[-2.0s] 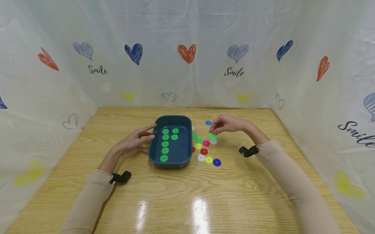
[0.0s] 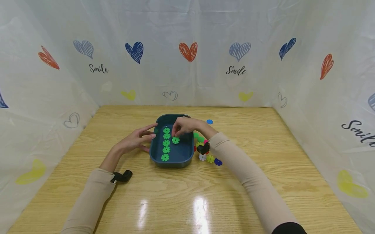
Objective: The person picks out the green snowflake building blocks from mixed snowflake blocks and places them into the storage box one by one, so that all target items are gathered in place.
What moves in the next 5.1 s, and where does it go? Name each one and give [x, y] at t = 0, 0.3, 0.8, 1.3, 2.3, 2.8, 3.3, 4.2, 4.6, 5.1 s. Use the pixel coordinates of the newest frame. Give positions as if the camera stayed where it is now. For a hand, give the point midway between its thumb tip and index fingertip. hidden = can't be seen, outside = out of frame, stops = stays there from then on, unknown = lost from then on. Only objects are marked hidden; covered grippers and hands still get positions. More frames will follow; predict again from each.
right hand: [172, 137] [172, 139] [172, 138] [178, 129] [205, 136] [201, 138] [199, 140] [201, 137] [201, 134] [202, 131]

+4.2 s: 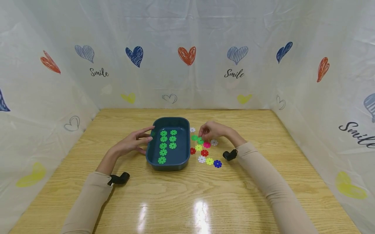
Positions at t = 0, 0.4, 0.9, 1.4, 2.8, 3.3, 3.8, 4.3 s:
green snowflake block: [200, 140] [200, 139] [201, 136] [200, 131] [172, 147] [172, 151] stops
right hand: [200, 139] [200, 136] [201, 133] [198, 128] [169, 144] [168, 148] [169, 144] [185, 131]

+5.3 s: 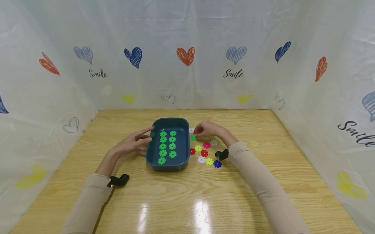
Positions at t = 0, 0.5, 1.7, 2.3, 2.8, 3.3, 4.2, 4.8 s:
green snowflake block: [193, 138] [194, 138] [195, 137] [197, 135] [195, 127] [186, 130] [173, 147] [172, 159]
right hand: [194, 137] [192, 138] [196, 136] [197, 132] [194, 125] [185, 128] [169, 144] [168, 155]

